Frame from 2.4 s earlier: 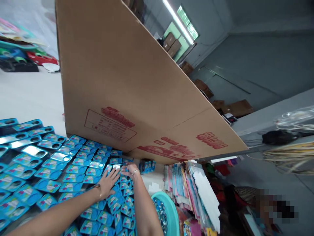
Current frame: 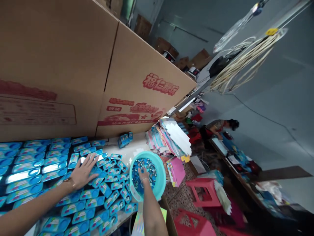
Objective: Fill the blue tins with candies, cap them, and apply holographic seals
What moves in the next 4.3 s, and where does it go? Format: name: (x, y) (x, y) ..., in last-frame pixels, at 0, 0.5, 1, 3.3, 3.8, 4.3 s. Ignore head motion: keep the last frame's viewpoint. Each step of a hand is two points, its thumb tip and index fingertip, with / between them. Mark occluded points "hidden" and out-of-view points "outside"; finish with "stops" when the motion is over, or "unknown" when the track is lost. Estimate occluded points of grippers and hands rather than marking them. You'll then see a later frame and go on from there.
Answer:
handful of blue round caps: hidden (144, 174) (150, 178) hidden (118, 168) (128, 161)
right hand: (139, 168)/(142, 167) (146, 166)/(143, 168) (152, 170)/(150, 170) (117, 158)/(121, 154) (116, 164)/(116, 163) (127, 161)/(129, 156)

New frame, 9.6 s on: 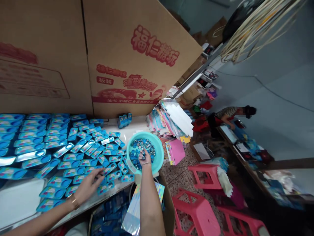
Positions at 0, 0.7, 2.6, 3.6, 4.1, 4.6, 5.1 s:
handful of blue round caps: hidden (116, 175) (111, 188) (138, 176) (138, 181) (138, 185) (134, 189)
left hand: (105, 176)/(106, 170) (112, 164)/(114, 161) (111, 188)/(108, 188) (122, 176)/(121, 172) unknown

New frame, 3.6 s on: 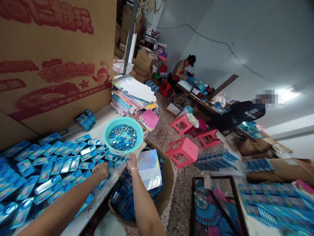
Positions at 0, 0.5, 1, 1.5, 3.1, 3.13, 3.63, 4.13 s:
turquoise plastic basin of caps: (123, 136) (123, 136) (123, 136) (123, 138) (117, 121) (116, 121) (116, 120) (97, 137)
handful of blue round caps: (129, 157) (130, 160) (131, 163) (129, 167) (113, 145) (112, 146) hidden hidden
right hand: (126, 161)/(128, 156) (123, 160)/(122, 160) (130, 156)/(130, 159) (126, 163)/(128, 163) (112, 145)/(113, 142) (111, 146)/(111, 142) (105, 148)/(106, 144) (124, 129)/(123, 125)

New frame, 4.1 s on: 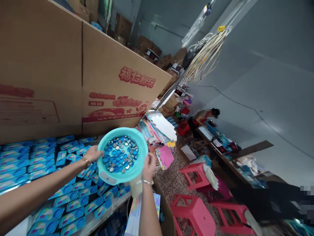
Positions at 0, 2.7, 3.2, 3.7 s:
turquoise plastic basin of caps: (122, 155) hidden (87, 173) (91, 176)
right hand: (148, 158)/(147, 154) (122, 188)/(124, 182) (121, 190)/(124, 183) (129, 182)/(132, 182)

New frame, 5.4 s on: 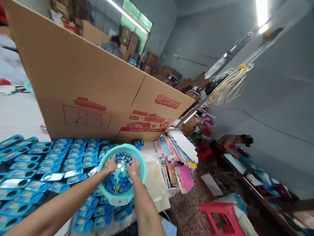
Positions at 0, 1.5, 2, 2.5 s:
handful of blue round caps: hidden (126, 171) (46, 210) hidden
right hand: (128, 165)/(132, 158) (128, 160)/(129, 164) (44, 194)/(44, 205) (13, 220)/(25, 214)

